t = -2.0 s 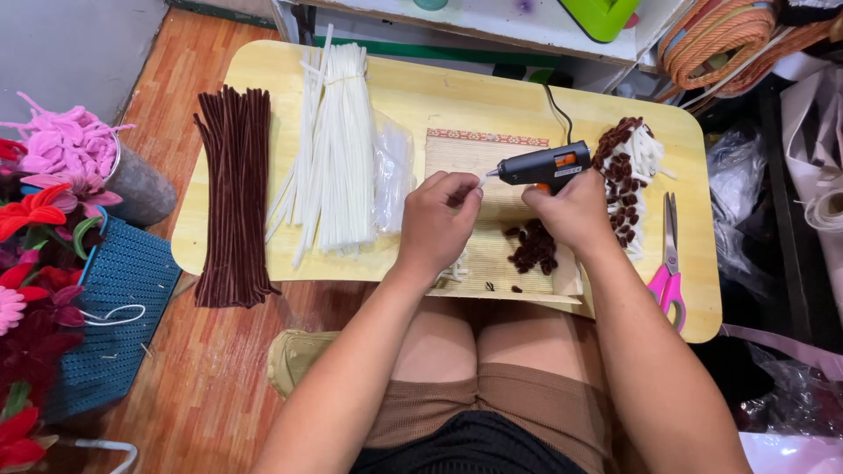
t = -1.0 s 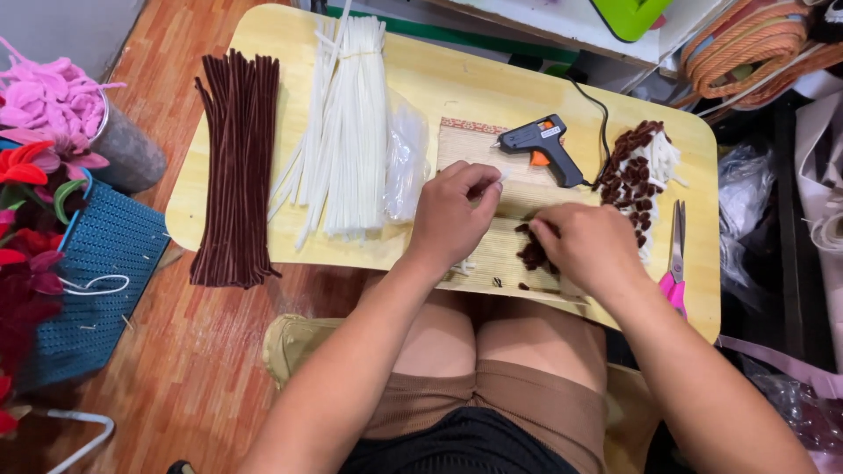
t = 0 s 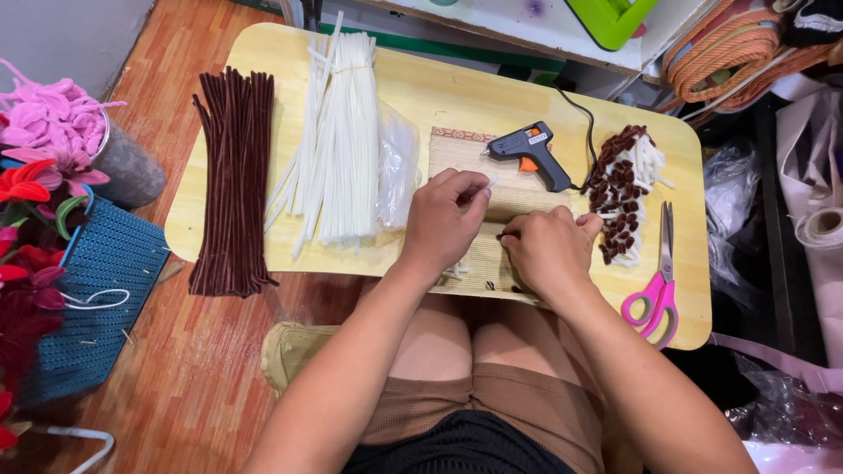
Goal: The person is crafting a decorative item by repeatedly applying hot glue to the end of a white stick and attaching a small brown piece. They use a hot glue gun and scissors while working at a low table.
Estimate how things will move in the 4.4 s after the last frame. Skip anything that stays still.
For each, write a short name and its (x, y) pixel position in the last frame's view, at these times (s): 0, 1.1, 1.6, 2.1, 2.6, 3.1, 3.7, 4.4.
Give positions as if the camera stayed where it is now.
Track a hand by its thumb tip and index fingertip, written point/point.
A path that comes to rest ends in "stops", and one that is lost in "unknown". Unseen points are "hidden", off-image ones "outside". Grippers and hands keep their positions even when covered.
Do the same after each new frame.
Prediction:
short white pipe-cleaner stick: (487, 186) (495, 187) (497, 192) (501, 201) (501, 201) (502, 202) (514, 201) (541, 226)
small brown pipe-cleaner piece: (501, 237) (503, 189) (503, 193) (508, 200) (508, 200) (507, 200) (516, 182) (543, 208)
left hand: (484, 193)/(489, 189) (489, 194)/(493, 186) (486, 195)/(496, 190) (487, 199)/(498, 200) (488, 202)/(498, 202) (489, 203)/(498, 203) (524, 197)/(518, 181) (505, 191)/(499, 176)
right hand: (511, 242)/(509, 237) (513, 185)/(544, 161) (511, 197)/(540, 160) (517, 206)/(538, 161) (518, 205)/(537, 161) (517, 206)/(534, 164) (512, 202)/(526, 191) (529, 220)/(554, 207)

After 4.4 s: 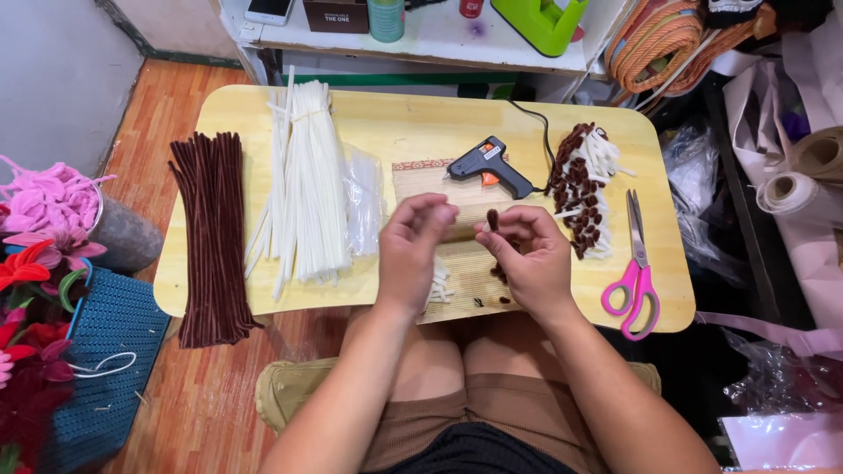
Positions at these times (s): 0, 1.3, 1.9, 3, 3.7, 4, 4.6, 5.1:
short white pipe-cleaner stick: (494, 236) (483, 251) (478, 248) (478, 245) (549, 253) (622, 234) (613, 237) hidden
small brown pipe-cleaner piece: (493, 219) (482, 243) (473, 242) (478, 258) (536, 244) (616, 222) hidden hidden
left hand: (450, 210)/(445, 196) (484, 256)/(484, 250) (475, 248)/(478, 230) (473, 243)/(472, 225) (237, 191)/(265, 219) (342, 209)/(335, 216) (424, 218)/(425, 236) (438, 245)/(432, 191)
right hand: (482, 232)/(503, 217) (480, 243)/(491, 243) (476, 251)/(481, 245) (476, 254)/(479, 255) (535, 258)/(542, 243) (622, 233)/(621, 227) (618, 238)/(616, 223) (512, 202)/(516, 184)

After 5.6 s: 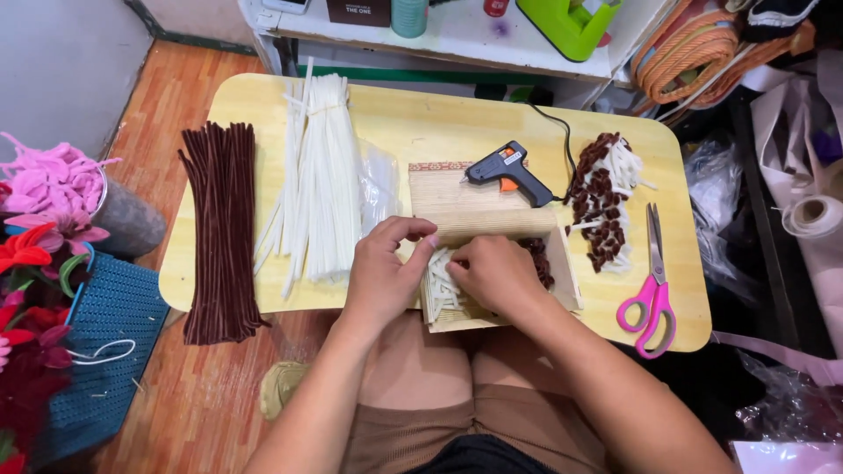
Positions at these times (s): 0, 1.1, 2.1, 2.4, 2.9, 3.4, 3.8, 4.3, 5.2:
black hot glue gun: (507, 167) (507, 167) (513, 159) (542, 185) (536, 190) (535, 190) (533, 184) (500, 162) (504, 167)
short white pipe-cleaner stick: (448, 265) (466, 258) (475, 210) (471, 212) (472, 211) (473, 212) (478, 216) (482, 228) (480, 217)
left hand: (432, 238)/(435, 230) (462, 253)/(464, 256) (472, 218)/(469, 213) (468, 219)/(465, 216) (467, 219)/(465, 218) (468, 220)/(466, 218) (471, 223)/(471, 220) (482, 229)/(482, 226) (474, 225)/(475, 220)
right hand: (452, 267)/(453, 268) (466, 263)/(463, 266) (526, 193)/(536, 167) (523, 208)/(544, 188) (529, 219)/(542, 198) (530, 222)/(536, 198) (517, 204)/(540, 181) (500, 195)/(518, 171) (510, 261)/(513, 265)

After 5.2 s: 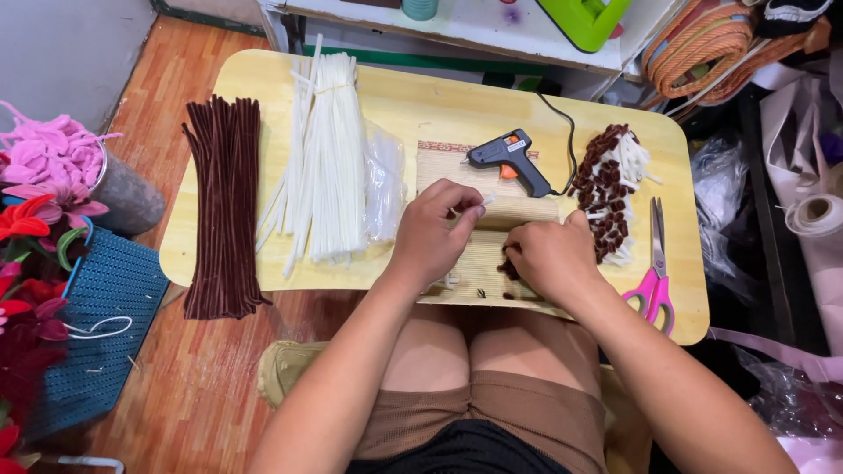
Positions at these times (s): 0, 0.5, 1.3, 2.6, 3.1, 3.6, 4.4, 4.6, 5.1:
short white pipe-cleaner stick: (486, 201) (489, 201) (488, 209) (493, 212) (493, 211) (488, 213) (584, 210) (642, 257) (635, 269)
small brown pipe-cleaner piece: (506, 249) (513, 213) (498, 208) (500, 207) (499, 205) (492, 198) (594, 198) (639, 244) hidden
left hand: (479, 209)/(480, 204) (482, 210)/(486, 203) (480, 211)/(488, 207) (482, 213)/(488, 210) (482, 213)/(488, 210) (486, 210)/(484, 206) (499, 224)/(497, 208) (497, 221)/(495, 216) (477, 196)/(483, 204)
right hand: (513, 249)/(515, 253) (518, 217)/(518, 210) (503, 202)/(506, 196) (507, 201)/(503, 208) (506, 200)/(502, 206) (485, 220)/(494, 204) (575, 220)/(598, 202) (646, 260)/(661, 251) (635, 275)/(650, 257)

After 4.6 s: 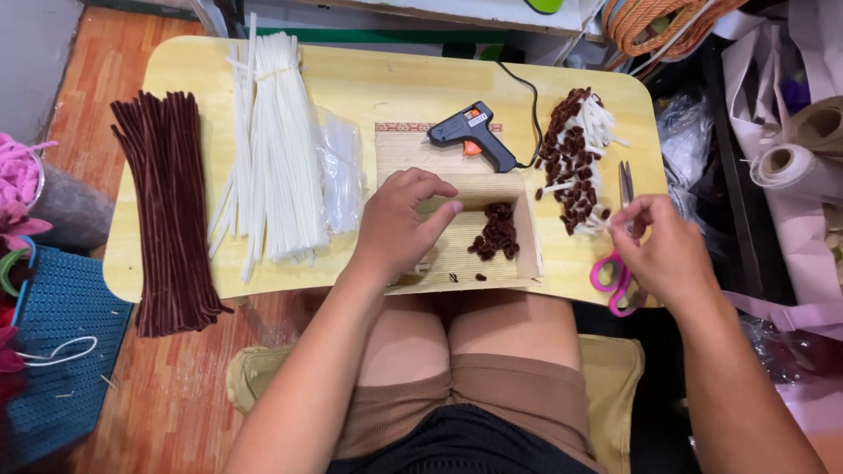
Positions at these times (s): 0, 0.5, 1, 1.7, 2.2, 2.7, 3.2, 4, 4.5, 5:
black hot glue gun: (473, 129) (473, 129) (473, 129) (473, 129) (473, 129) (473, 129) (470, 128) (507, 146) (498, 150) (498, 148)
short white pipe-cleaner stick: (610, 226) (605, 238) (586, 231) (586, 231) (586, 231) (586, 231) hidden hidden hidden hidden
short white pipe-cleaner stick: hidden hidden hidden (460, 202) (456, 206) (453, 199) (438, 175) (419, 171) (423, 171) (426, 170)
left hand: (457, 204)/(455, 198) (432, 179)/(441, 187) (405, 164)/(427, 167) (435, 196)/(445, 185) (449, 203)/(453, 195) (450, 203)/(452, 191) (432, 188)/(433, 180) (417, 180)/(417, 180) stops
right hand: (614, 229)/(628, 219) (605, 245)/(619, 225) (416, 255)/(417, 244) (466, 208)/(460, 208) (467, 213)/(463, 218) (449, 211)/(448, 205) (473, 158)/(487, 131) (469, 170)/(487, 160) (482, 178)/(496, 176) (492, 183)/(501, 182)

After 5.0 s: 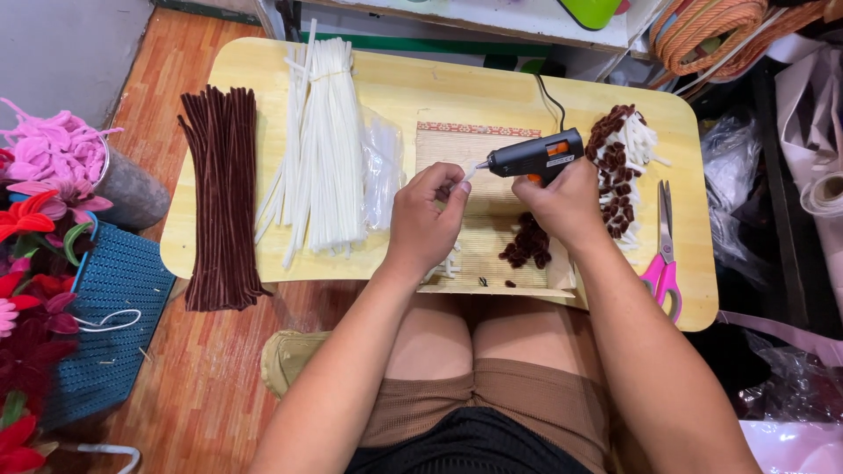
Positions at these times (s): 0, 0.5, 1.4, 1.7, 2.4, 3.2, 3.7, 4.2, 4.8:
black hot glue gun: (540, 158) (535, 130) (507, 140) stops
short white pipe-cleaner stick: (470, 174) (471, 178) (478, 187) (480, 185) (483, 187) (491, 191) (494, 196) (492, 198) (485, 195)
small brown pipe-cleaner piece: hidden hidden hidden hidden (511, 242) (500, 191) (501, 192) (500, 193) (494, 182)
left hand: (463, 183)/(465, 186) (466, 185)/(467, 188) (471, 195)/(475, 187) (474, 194)/(476, 186) (474, 197)/(480, 188) (477, 199)/(490, 191) (478, 201)/(493, 193) (478, 202)/(493, 196) (483, 202)/(481, 194)
right hand: (531, 192)/(541, 191) (512, 160)/(542, 145) (514, 245)/(516, 240) (507, 256)/(511, 249) (518, 241)/(517, 234) (506, 186)/(506, 180) (506, 191)/(506, 179) (502, 192)/(502, 180) (510, 189)/(517, 170)

